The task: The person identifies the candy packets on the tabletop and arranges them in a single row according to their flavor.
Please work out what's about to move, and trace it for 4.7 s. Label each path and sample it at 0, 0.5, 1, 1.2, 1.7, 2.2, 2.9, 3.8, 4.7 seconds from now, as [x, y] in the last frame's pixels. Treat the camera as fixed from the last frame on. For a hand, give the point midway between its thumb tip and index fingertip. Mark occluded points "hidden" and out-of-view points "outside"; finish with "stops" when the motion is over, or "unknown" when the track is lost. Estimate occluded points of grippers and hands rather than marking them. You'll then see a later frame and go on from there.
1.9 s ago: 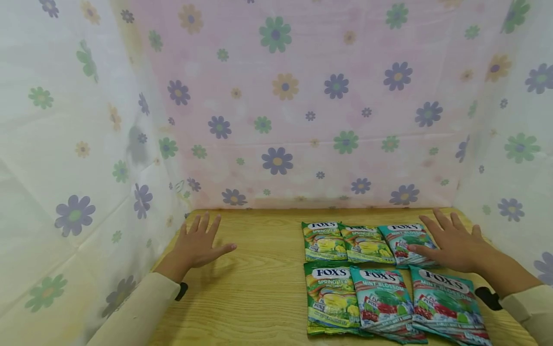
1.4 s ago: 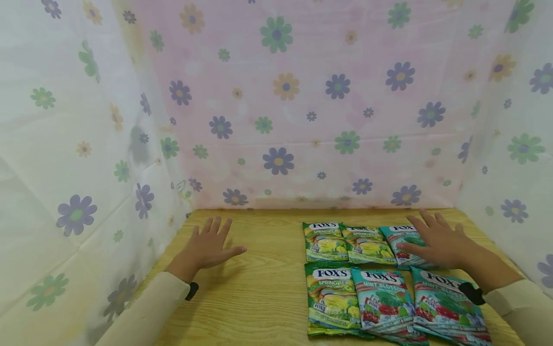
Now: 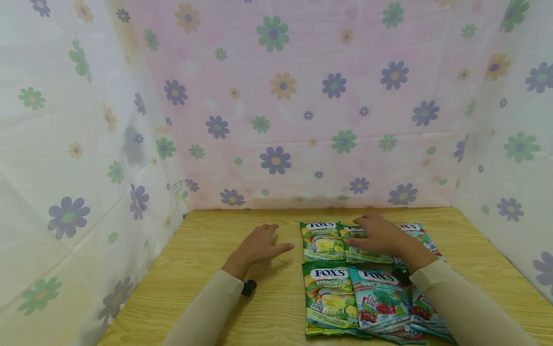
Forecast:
green and yellow Fox's candy packet: [321, 242] [321, 242] [322, 241] [321, 242] [313, 243] [307, 243] [291, 241] [259, 233] [228, 231]
left hand: [280, 235] [294, 242] [303, 247] [303, 243] [297, 247] [289, 247] [274, 238] [238, 226] [205, 227]
right hand: [343, 231] [333, 242] [329, 245] [327, 246] [318, 246] [311, 247] [298, 239] [267, 234] [232, 236]

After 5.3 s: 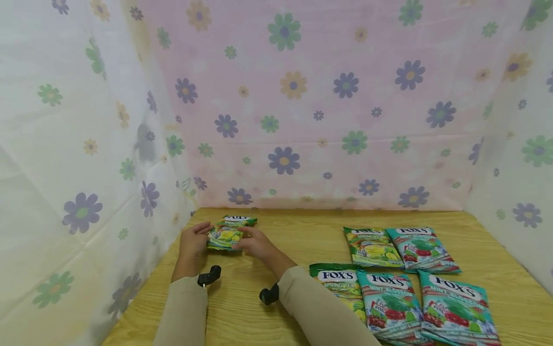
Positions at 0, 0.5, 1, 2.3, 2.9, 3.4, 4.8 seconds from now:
left hand: [203, 230] [202, 232] [201, 233] [235, 212] [274, 219] [308, 223] [345, 237]
right hand: [229, 236] [232, 235] [233, 235] [260, 224] [294, 222] [335, 215] [367, 227]

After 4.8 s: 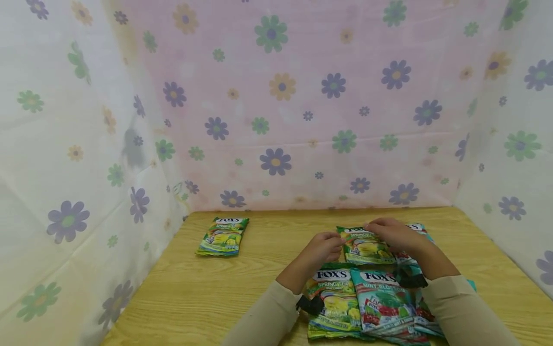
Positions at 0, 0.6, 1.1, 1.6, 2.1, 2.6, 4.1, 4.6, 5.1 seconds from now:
green and yellow Fox's candy packet: [365, 245] [357, 243] [355, 243] [354, 242] [351, 238] [342, 233] [291, 231] [279, 229] [267, 231]
left hand: [338, 236] [333, 235] [324, 229] [325, 226] [321, 221] [312, 218] [267, 217] [256, 213] [247, 216]
right hand: [359, 225] [353, 225] [358, 226] [356, 224] [356, 220] [346, 219] [301, 217] [290, 216] [277, 219]

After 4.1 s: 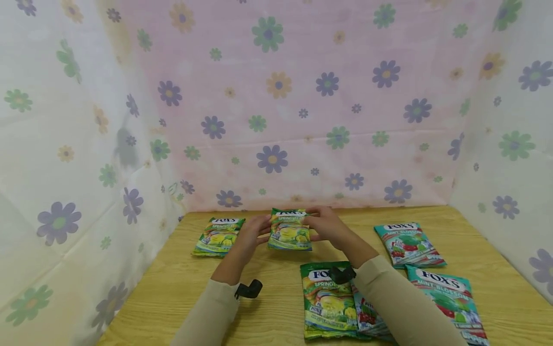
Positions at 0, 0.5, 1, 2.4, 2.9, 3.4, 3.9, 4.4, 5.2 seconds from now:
green and yellow Fox's candy packet: [289, 230] [277, 227] [264, 230] [249, 237] [243, 237] [244, 237] [248, 237] stops
left hand: [264, 216] [253, 213] [245, 215] [234, 222] [228, 220] [232, 222] [243, 221] [262, 226] [291, 253]
right hand: [297, 215] [287, 215] [274, 218] [256, 228] [248, 231] [249, 231] [257, 227] [280, 230] [325, 245]

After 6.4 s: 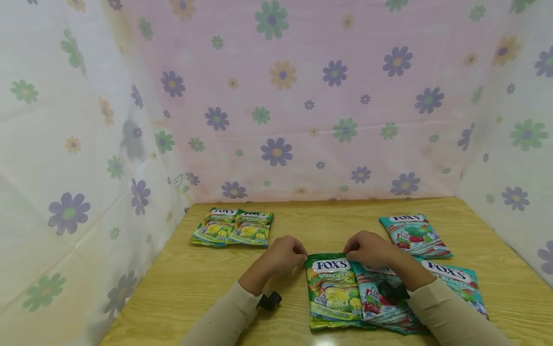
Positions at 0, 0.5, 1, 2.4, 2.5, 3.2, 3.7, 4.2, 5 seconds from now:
green and yellow Fox's candy packet: [334, 290] [334, 289] [326, 264] [320, 248] [320, 247] [313, 226] [305, 218] [298, 217] [291, 224]
left hand: [302, 259] [305, 253] [305, 257] [295, 244] [295, 242] [285, 221] [277, 215] [270, 214] [265, 217]
right hand: [339, 255] [336, 246] [338, 229] [334, 243] [334, 242] [327, 222] [319, 214] [311, 215] [305, 225]

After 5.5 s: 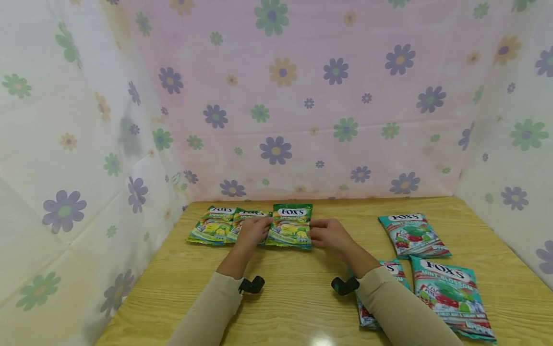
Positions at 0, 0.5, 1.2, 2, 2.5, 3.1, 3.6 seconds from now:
left hand: [267, 218] [270, 218] [274, 221] [285, 216] [311, 215] [343, 213] [368, 215]
right hand: [304, 227] [304, 226] [300, 227] [307, 221] [335, 216] [377, 204] [404, 201]

